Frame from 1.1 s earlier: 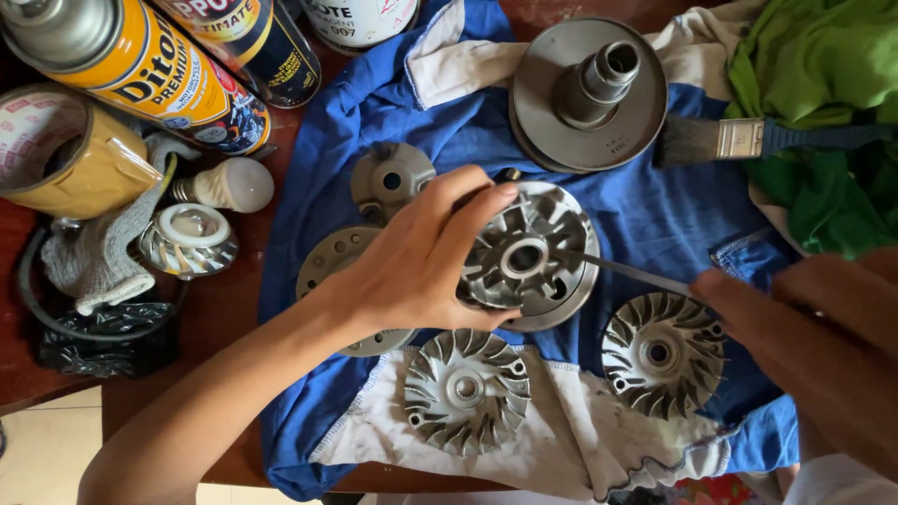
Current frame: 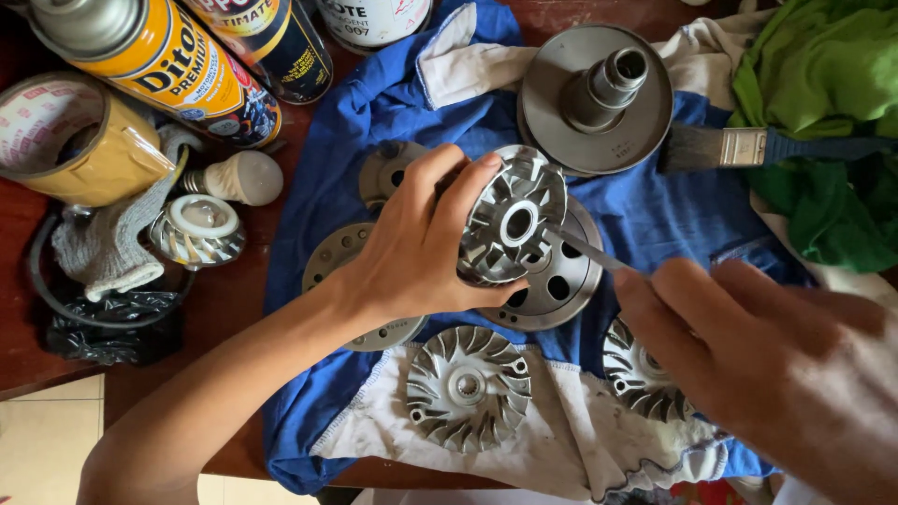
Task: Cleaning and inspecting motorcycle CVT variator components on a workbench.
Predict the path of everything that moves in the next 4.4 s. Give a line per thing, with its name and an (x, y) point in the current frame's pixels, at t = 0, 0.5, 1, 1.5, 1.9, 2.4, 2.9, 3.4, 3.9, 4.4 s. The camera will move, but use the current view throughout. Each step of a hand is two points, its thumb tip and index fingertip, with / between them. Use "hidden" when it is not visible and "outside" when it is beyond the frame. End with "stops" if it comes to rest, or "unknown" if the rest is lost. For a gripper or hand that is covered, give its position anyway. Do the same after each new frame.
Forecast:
metal variator pulley with roller slots: (511, 217) (511, 217) (513, 215) (512, 217) (516, 215) (517, 217) (517, 216) (517, 216) (535, 220) (538, 223)
knife with brown handle: (622, 269) (631, 261) (630, 298) (601, 288) (605, 298) (595, 290) (601, 285) (606, 301) (593, 254) (605, 256)
left hand: (516, 272)/(490, 162) (515, 268)/(492, 161) (514, 272)/(491, 158) (514, 273)/(491, 158) (514, 275)/(491, 156) (513, 276)/(493, 157) (514, 274)/(493, 155) (515, 275)/(492, 157) (521, 273)/(505, 172) (523, 270)/(510, 178)
right hand: (694, 309)/(642, 263) (729, 305)/(646, 257) (705, 355)/(633, 300) (667, 339)/(606, 291) (679, 319)/(598, 290) (663, 326)/(597, 290) (661, 323)/(605, 288) (672, 335)/(616, 303) (666, 279)/(607, 266) (657, 287)/(607, 274)

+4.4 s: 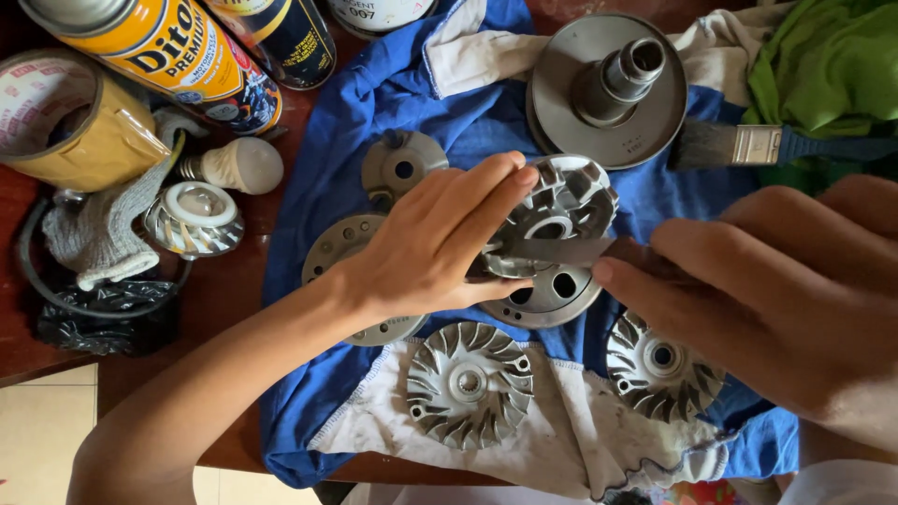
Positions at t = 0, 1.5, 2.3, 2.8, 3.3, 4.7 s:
knife with brown handle: (617, 252) (650, 260) (723, 276) (668, 255) (658, 257) (736, 234)
right hand: (670, 284)/(620, 271) (721, 352)/(646, 288) (803, 371)/(775, 321) (714, 325)/(703, 276) (698, 324)/(691, 282) (773, 340)/(756, 279)

